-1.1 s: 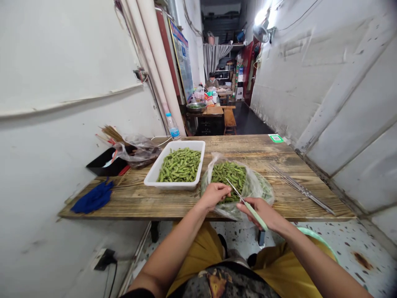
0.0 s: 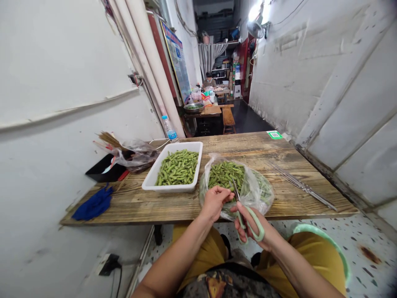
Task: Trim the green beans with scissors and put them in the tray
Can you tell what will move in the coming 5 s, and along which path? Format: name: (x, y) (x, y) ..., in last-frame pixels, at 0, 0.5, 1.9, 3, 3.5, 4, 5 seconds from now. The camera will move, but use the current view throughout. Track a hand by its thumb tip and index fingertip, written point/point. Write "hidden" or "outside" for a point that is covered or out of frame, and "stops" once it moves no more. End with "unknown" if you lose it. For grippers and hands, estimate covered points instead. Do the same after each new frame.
scissors with pale green handles: (241, 208) (252, 213) (246, 208) (247, 200) (245, 198) (245, 200) (246, 204)
small handful of green bean pods: (231, 196) (226, 175) (233, 189) (236, 187) (236, 189) hidden hidden
left hand: (232, 189)/(226, 193) (228, 176)/(231, 175) (236, 191)/(232, 194) (237, 181)/(235, 188) (237, 180)/(235, 187) unknown
right hand: (237, 202)/(230, 210) (253, 205)/(243, 213) (239, 207)/(243, 217) (243, 194)/(237, 200) (240, 194)/(235, 202) (242, 195)/(236, 200) (243, 200)/(238, 206)

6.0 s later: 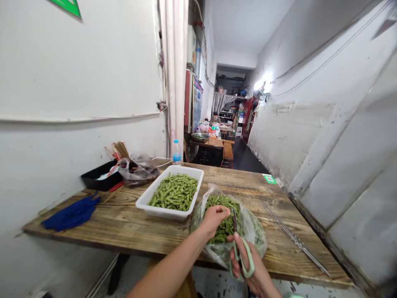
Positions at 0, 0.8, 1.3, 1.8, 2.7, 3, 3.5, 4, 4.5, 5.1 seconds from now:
scissors with pale green handles: (238, 240) (239, 243) (244, 251) (243, 255) (236, 249) (237, 248) (242, 248) (241, 251) (236, 246) (237, 248)
small handful of green bean pods: (228, 213) (229, 223) (216, 217) (220, 221) (225, 226) (228, 231) (186, 195) hidden hidden hidden
left hand: (232, 211)/(230, 211) (233, 222)/(229, 224) (221, 209)/(220, 209) (224, 224)/(224, 225) (230, 223)/(225, 221) (232, 223)/(226, 224) (195, 193)/(192, 192) (226, 223)/(224, 224) (225, 223)/(224, 223) (226, 219)/(225, 218)
right hand: (234, 231)/(229, 239) (233, 241)/(230, 246) (243, 245)/(235, 251) (241, 251)/(235, 258) (235, 244)/(229, 256) (234, 244)/(231, 259) (240, 242)/(232, 247) (239, 245)/(232, 250) (232, 243)/(231, 259) (231, 246)/(230, 256)

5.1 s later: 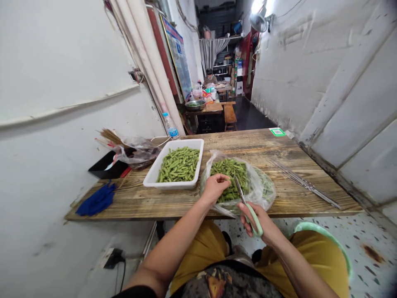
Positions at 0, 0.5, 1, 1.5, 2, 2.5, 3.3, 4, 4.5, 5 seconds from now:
small handful of green bean pods: (228, 182) (230, 188) (229, 188) (229, 188) (229, 188) (228, 186) (220, 181) (224, 188) (226, 191) (230, 193)
left hand: (232, 181)/(230, 180) (234, 184)/(233, 189) (230, 182)/(228, 190) (227, 193)/(226, 195) (233, 189)/(232, 187) (234, 182)/(226, 184) (223, 183)/(224, 179) (229, 193)/(225, 193) (230, 195)/(230, 195) (234, 187)/(230, 189)
right hand: (239, 204)/(239, 211) (238, 207)/(236, 204) (237, 206)/(236, 207) (247, 202)/(242, 206) (239, 210)/(236, 209) (239, 206)/(237, 210) (246, 205)/(240, 208) (240, 211)/(241, 221) (239, 213)/(244, 222) (244, 206)/(239, 212)

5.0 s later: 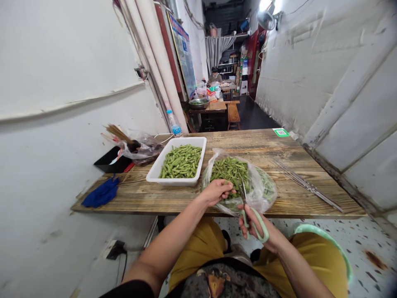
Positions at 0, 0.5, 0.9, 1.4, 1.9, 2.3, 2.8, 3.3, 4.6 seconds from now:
small handful of green bean pods: (231, 191) (228, 187) (231, 189) (228, 186) (226, 184) (224, 182) (228, 188) (229, 187) hidden
left hand: (236, 186)/(231, 188) (235, 185)/(233, 186) (237, 187)/(234, 190) (225, 187)/(226, 188) (229, 194)/(225, 195) (229, 180)/(227, 184) (232, 191)/(231, 193) (235, 182)/(229, 184) (224, 185)/(225, 184)

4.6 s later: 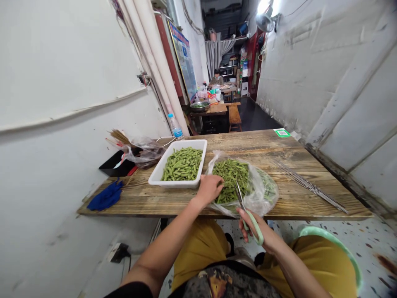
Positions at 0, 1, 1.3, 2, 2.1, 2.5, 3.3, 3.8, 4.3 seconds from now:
scissors with pale green handles: (243, 210) (242, 209) (242, 208) (242, 209) (243, 210) (240, 210) (247, 209) (265, 211) (255, 198)
left hand: (225, 187)/(225, 186) (235, 184)/(227, 187) (237, 186)/(229, 189) (222, 200)/(216, 197) (222, 204)/(215, 195) (219, 207)/(219, 193) (233, 175)/(233, 170) (234, 176)/(238, 172) (236, 173)/(238, 175)
right hand: (239, 210)/(239, 219) (240, 208)/(238, 220) (239, 207)/(237, 215) (239, 209)/(238, 217) (238, 210)/(238, 218) (237, 209)/(239, 219) (243, 207)/(240, 210) (264, 203)/(254, 209) (250, 197)/(246, 201)

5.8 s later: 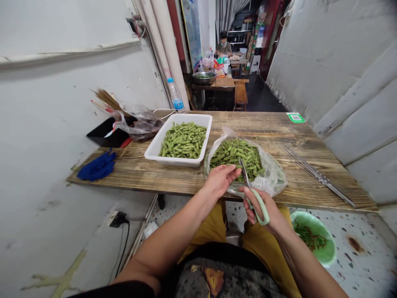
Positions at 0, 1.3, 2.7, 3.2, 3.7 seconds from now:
scissors with pale green handles: (249, 188) (257, 181) (264, 189) (260, 189) (256, 189)
small handful of green bean pods: (238, 172) (244, 162) (241, 162) (246, 171) (240, 165)
left hand: (235, 164)/(231, 166) (246, 162)/(246, 165) (244, 160)/(240, 164) (247, 172)/(248, 173) (247, 164)/(244, 165)
right hand: (243, 189)/(243, 200) (252, 180)/(251, 195) (264, 186)/(253, 188) (254, 188)/(253, 201) (253, 190)/(246, 194)

